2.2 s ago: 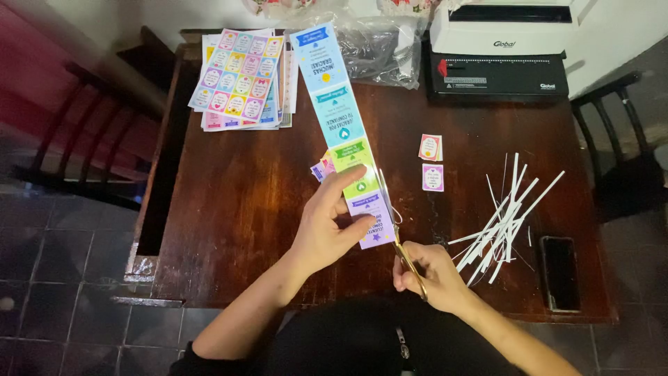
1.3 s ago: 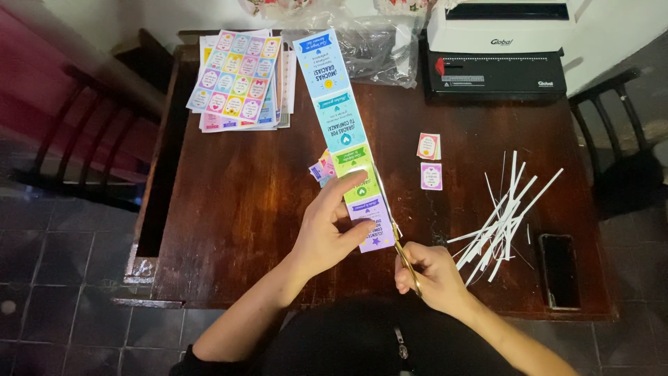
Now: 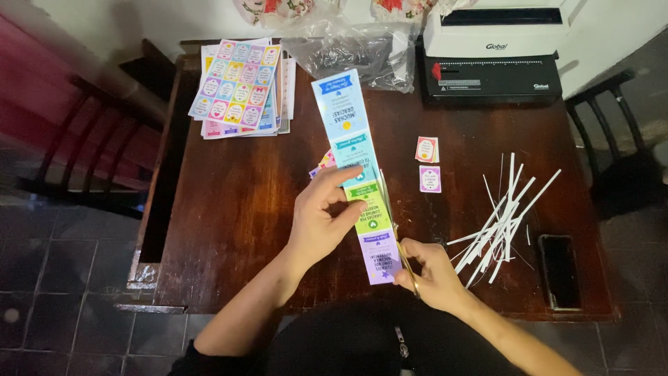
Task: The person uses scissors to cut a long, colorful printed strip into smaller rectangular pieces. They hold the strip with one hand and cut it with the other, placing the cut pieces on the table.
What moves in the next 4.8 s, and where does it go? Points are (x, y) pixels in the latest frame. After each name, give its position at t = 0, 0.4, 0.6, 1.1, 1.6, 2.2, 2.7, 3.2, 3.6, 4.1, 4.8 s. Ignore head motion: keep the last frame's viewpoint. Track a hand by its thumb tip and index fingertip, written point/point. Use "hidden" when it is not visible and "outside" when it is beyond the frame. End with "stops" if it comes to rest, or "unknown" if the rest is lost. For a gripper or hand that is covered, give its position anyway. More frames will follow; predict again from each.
gold-handled scissors: (395, 232) (397, 232) (397, 233) (396, 231) (399, 226) (402, 218) (404, 217) (414, 205) (417, 205) (432, 212) (516, 261)
colorful printed label strip: (357, 180) (363, 184) (363, 184) (362, 184) (374, 201) (380, 209) (382, 207) (397, 213) (400, 217) (414, 226) (504, 263)
left hand: (362, 206)/(361, 172) (367, 210)/(366, 177) (367, 211)/(366, 177) (367, 212)/(364, 179) (362, 190)/(360, 166) (369, 198)/(368, 170) (370, 197)/(369, 169) (379, 177)/(382, 150) (384, 182)/(386, 155) (399, 188)/(403, 163) (501, 226)/(519, 203)
right hand: (398, 277)/(396, 270) (392, 274)/(406, 271) (391, 272)/(403, 272) (390, 270)/(401, 272) (391, 269)/(406, 266) (393, 261)/(411, 259) (394, 259)/(408, 259) (402, 246)/(415, 241) (405, 246)/(416, 243) (416, 253)/(429, 251) (490, 279)/(498, 284)

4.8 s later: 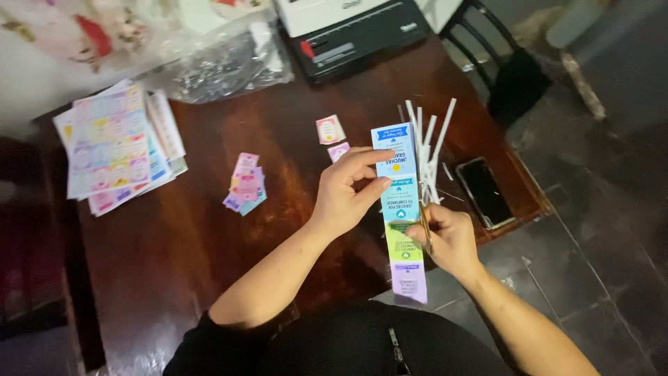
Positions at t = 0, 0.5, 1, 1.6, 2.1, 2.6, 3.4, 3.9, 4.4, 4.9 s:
gold-handled scissors: (422, 203) (422, 181) (292, 208) (290, 207) (291, 207) (291, 206) (316, 178) (312, 141) (295, 220) (290, 225)
colorful printed label strip: (401, 216) (355, 174) (248, 252) (248, 257) (250, 257) (251, 258) (243, 264) (216, 191) (158, 234) (155, 237)
left hand: (387, 182)/(390, 155) (363, 165)/(359, 154) (256, 229)/(247, 201) (255, 227)/(243, 200) (259, 226)/(247, 199) (258, 227)/(248, 199) (262, 252)/(271, 232) (291, 252)/(275, 245) (255, 225)/(235, 206) (256, 229)/(230, 208)
right hand: (405, 230)/(417, 229) (410, 209)/(415, 212) (302, 254)/(304, 242) (301, 255)/(306, 241) (302, 253)/(307, 243) (301, 253)/(303, 240) (318, 232)/(327, 222) (291, 194)/(300, 186) (305, 264)/(309, 260) (305, 274)/(314, 265)

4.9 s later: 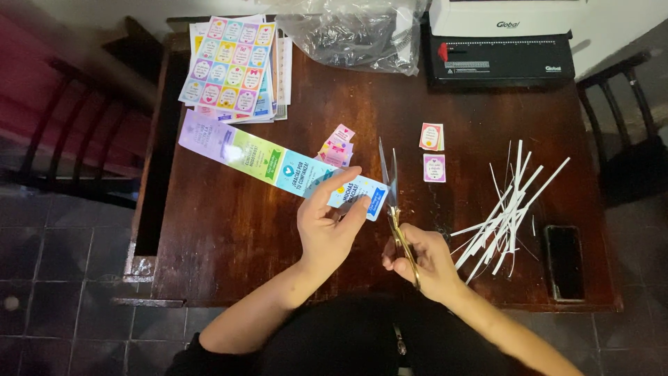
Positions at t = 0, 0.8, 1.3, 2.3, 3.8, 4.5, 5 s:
gold-handled scissors: (394, 212) (394, 218) (387, 224) (382, 229) (384, 228) (382, 228) (424, 178)
colorful printed label strip: (282, 167) (287, 141) (291, 118) (302, 113) (314, 117) (314, 117) (385, 148)
left hand: (367, 202)/(356, 172) (362, 199)/(330, 157) (354, 197)/(336, 148) (351, 201)/(340, 146) (357, 207)/(351, 152) (358, 209)/(351, 153) (359, 242)/(381, 171)
right hand: (396, 264)/(393, 259) (399, 272)/(400, 265) (396, 280)/(398, 270) (388, 283)/(400, 278) (390, 284)/(396, 274) (386, 284)/(397, 276) (390, 227)/(402, 218)

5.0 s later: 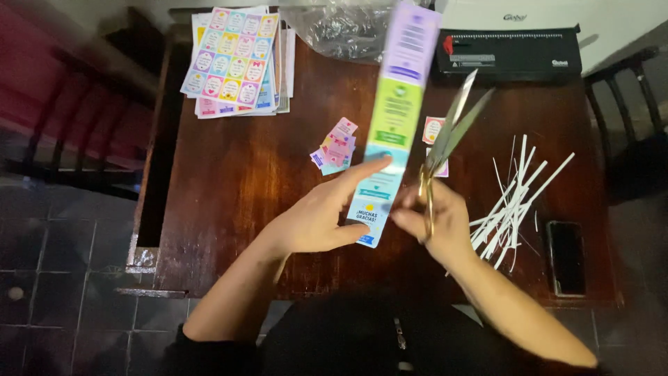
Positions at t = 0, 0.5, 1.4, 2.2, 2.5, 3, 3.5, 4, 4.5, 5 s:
gold-handled scissors: (430, 167) (451, 149) (429, 138) (352, 193) (348, 191) (348, 192) (346, 190) (346, 193) (362, 196) (402, 210)
colorful printed label strip: (391, 136) (426, 126) (306, 176) (300, 169) (299, 171) (298, 172) (297, 171) (280, 177) (296, 174) (339, 173)
left hand: (363, 230)/(387, 158) (373, 193)/(357, 159) (335, 192)/(340, 164) (322, 162)/(327, 157) (320, 163)/(324, 158) (319, 163)/(325, 159) (319, 162)/(324, 158) (318, 162)/(323, 160) (336, 161)/(338, 156) (384, 170)/(383, 166)
right hand: (394, 216)/(407, 208) (396, 179)/(410, 178) (391, 160)/(404, 166) (357, 219)/(360, 227) (353, 215)/(358, 225) (352, 214)/(358, 224) (352, 213)/(357, 223) (350, 216)/(354, 225) (364, 222)/(369, 230) (398, 238)/(400, 246)

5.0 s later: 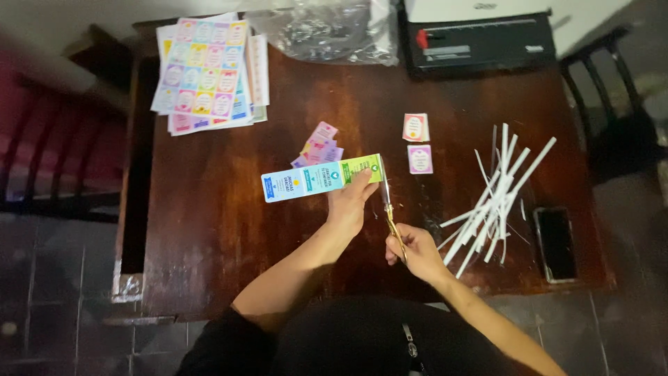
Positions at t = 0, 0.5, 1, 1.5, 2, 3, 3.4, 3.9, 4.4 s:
gold-handled scissors: (388, 211) (465, 235) (482, 249) (506, 236) (452, 172) (355, 197) (353, 197) (349, 196) (344, 194)
colorful printed label strip: (322, 179) (416, 181) (436, 188) (435, 185) (377, 191) (329, 174) (328, 174) (323, 175) (302, 181)
left hand: (367, 172)/(366, 168) (464, 192)/(462, 188) (485, 202)/(483, 202) (481, 201)/(477, 197) (385, 192)/(386, 187) (337, 174)/(337, 170) (337, 175)/(337, 170) (331, 174)/(330, 170) (325, 173)/(327, 170)
right hand: (387, 240)/(390, 247) (454, 265)/(451, 274) (466, 272)/(461, 279) (480, 253)/(476, 261) (431, 196)/(428, 198) (357, 222)/(361, 232) (357, 221)/(361, 232) (353, 222)/(358, 232) (346, 220)/(354, 229)

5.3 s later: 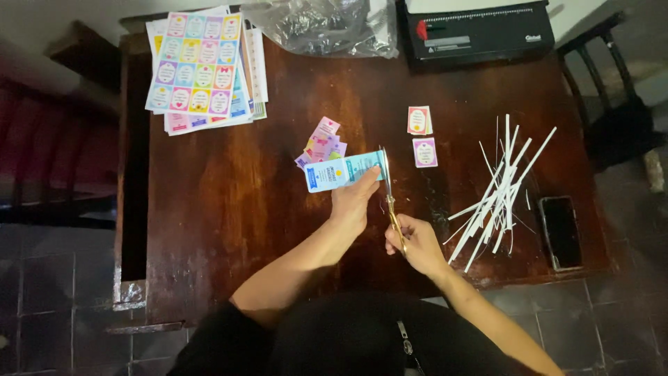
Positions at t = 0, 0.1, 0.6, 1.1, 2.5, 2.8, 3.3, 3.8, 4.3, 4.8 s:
gold-handled scissors: (390, 201) (399, 203) (436, 214) (481, 241) (347, 207) (341, 204) (342, 199) (341, 198) (339, 194) (333, 199)
colorful printed label strip: (344, 171) (353, 172) (397, 175) (454, 188) (325, 174) (324, 172) (325, 168) (324, 167) (308, 172) (297, 171)
left hand: (377, 171)/(372, 166) (384, 172)/(379, 168) (429, 179)/(426, 175) (487, 201)/(483, 199) (312, 182)/(316, 175) (313, 181)/(316, 177) (314, 176)/(317, 171) (313, 176)/(317, 171) (311, 173)/(314, 168) (302, 171)/(305, 166)
right hand: (386, 232)/(390, 238) (394, 235)/(398, 240) (426, 245)/(425, 253) (463, 263)/(462, 272) (351, 238)/(352, 239) (349, 231)/(350, 235) (351, 226)/(352, 232) (350, 225)/(353, 234) (346, 222)/(351, 229) (339, 226)/(344, 232)

